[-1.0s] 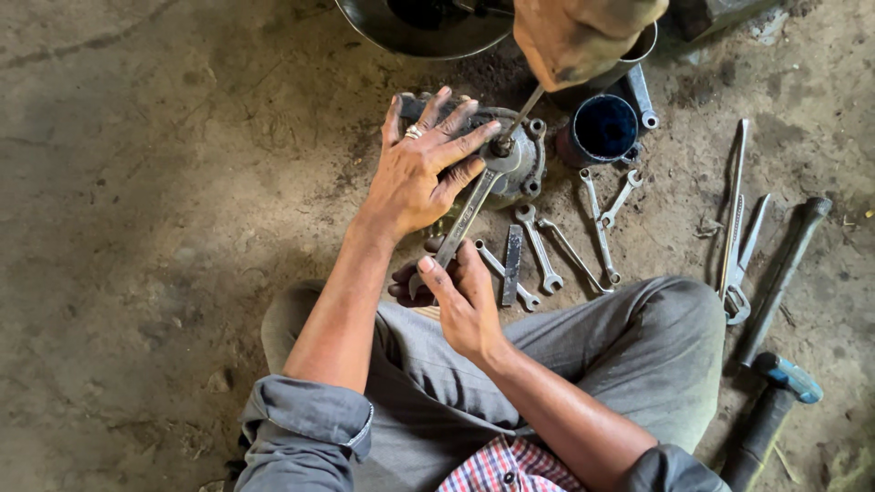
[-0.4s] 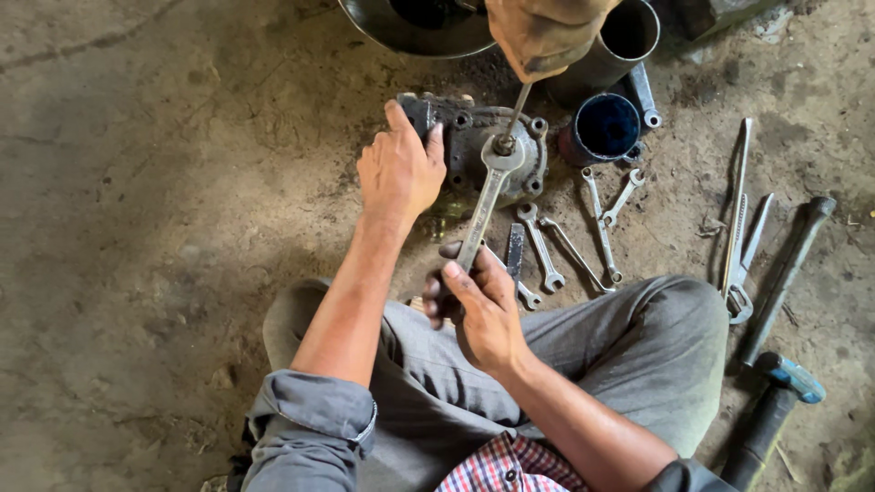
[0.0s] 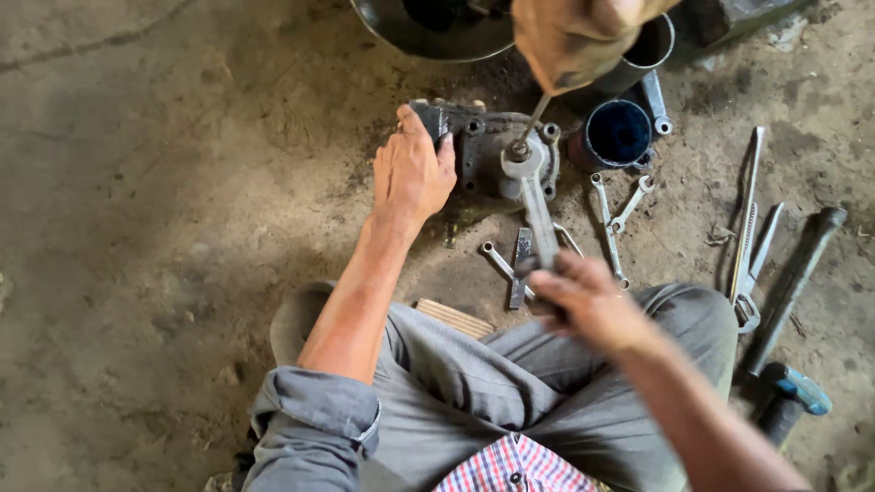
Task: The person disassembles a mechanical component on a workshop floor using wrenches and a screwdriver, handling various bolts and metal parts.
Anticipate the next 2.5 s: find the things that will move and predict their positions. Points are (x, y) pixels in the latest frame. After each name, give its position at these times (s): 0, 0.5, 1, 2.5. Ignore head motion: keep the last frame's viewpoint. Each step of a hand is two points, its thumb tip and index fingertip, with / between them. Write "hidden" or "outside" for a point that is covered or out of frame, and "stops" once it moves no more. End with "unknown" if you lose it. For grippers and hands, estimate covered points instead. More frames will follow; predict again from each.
large silver open-end wrench: (540, 224) (552, 202) (602, 183) (491, 39)
left hand: (447, 137)/(397, 107) (450, 151)/(418, 90) (452, 165)/(411, 96) (442, 162)/(400, 109)
right hand: (540, 271)/(524, 269) (552, 246)/(569, 206) (690, 159)/(671, 167) outside

